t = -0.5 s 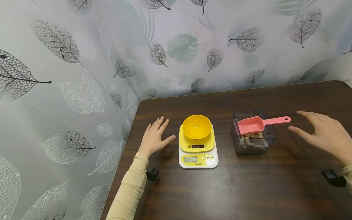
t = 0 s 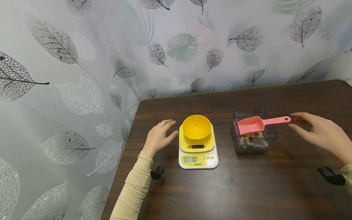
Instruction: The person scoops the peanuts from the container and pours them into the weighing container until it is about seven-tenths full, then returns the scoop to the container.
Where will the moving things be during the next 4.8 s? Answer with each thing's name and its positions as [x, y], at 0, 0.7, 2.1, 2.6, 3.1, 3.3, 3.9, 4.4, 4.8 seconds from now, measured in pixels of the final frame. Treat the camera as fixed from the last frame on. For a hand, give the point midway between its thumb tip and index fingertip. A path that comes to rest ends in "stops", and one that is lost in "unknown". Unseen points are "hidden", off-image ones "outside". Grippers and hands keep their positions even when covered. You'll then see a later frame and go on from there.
pink plastic scoop: [259, 124] [259, 124] [258, 121] [264, 114] [263, 119] [264, 121] [260, 123] stops
left hand: [178, 127] [210, 121] [246, 131] [246, 132] [246, 132] [246, 131] [246, 132] [246, 131] [244, 128]
right hand: [291, 121] [289, 116] [282, 114] [282, 103] [277, 109] [280, 113] [274, 115] [270, 116] [274, 117]

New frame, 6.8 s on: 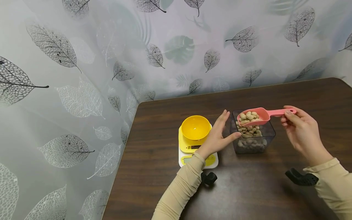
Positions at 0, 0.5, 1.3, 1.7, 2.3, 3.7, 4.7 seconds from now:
pink plastic scoop: [265, 115] [245, 108] [215, 115] [214, 118] [214, 120] [226, 110] [262, 109]
scoopful of peanuts: [249, 117] [230, 111] [204, 117] [205, 121] [197, 130] stops
left hand: [236, 123] [217, 113] [194, 120] [196, 126] [196, 127] [203, 118] [243, 120]
right hand: [286, 110] [265, 102] [232, 109] [231, 110] [227, 111] [243, 98] [281, 94]

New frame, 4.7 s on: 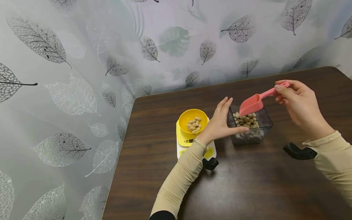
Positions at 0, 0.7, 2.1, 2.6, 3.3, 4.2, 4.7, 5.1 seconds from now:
pink plastic scoop: [259, 101] [258, 103] [255, 111] [256, 111] [256, 114] [255, 116] stops
right hand: [277, 85] [270, 90] [262, 100] [264, 99] [267, 104] [266, 105] stops

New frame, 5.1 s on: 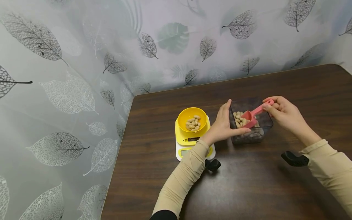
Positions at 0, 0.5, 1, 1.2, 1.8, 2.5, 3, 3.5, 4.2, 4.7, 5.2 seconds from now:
pink plastic scoop: [254, 115] [253, 115] [254, 114] [254, 115] [258, 114] [262, 111] [264, 111] [265, 110] [252, 96] [229, 94] [218, 99]
scoopful of peanuts: hidden [244, 122] [244, 122] [245, 122] [247, 120] [250, 115] [252, 115] [252, 113] [239, 101] [218, 98] [207, 104]
right hand: [265, 104] [265, 104] [265, 103] [266, 105] [272, 103] [281, 102] [283, 103] [285, 102] [273, 87] [250, 83] [236, 89]

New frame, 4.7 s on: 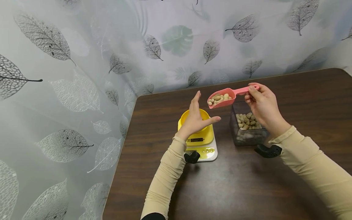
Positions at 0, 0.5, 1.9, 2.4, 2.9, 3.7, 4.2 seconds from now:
pink plastic scoop: [230, 95] [219, 100] [215, 109] [215, 108] [224, 100] [259, 96] [261, 104]
scoopful of peanuts: [219, 99] [209, 105] [196, 124] [196, 124] hidden hidden hidden
left hand: [210, 104] [194, 113] unknown
right hand: [251, 85] [237, 91] [228, 95] [230, 94] [240, 84] [282, 80] [275, 89]

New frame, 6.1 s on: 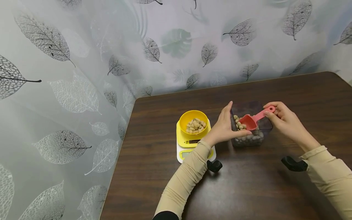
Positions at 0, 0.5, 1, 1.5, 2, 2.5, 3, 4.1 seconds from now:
pink plastic scoop: [255, 119] [253, 119] [254, 119] [253, 119] [253, 117] [259, 116] stops
right hand: [266, 110] [265, 107] [265, 110] [266, 108] [268, 107] [275, 106] [279, 108] [279, 107]

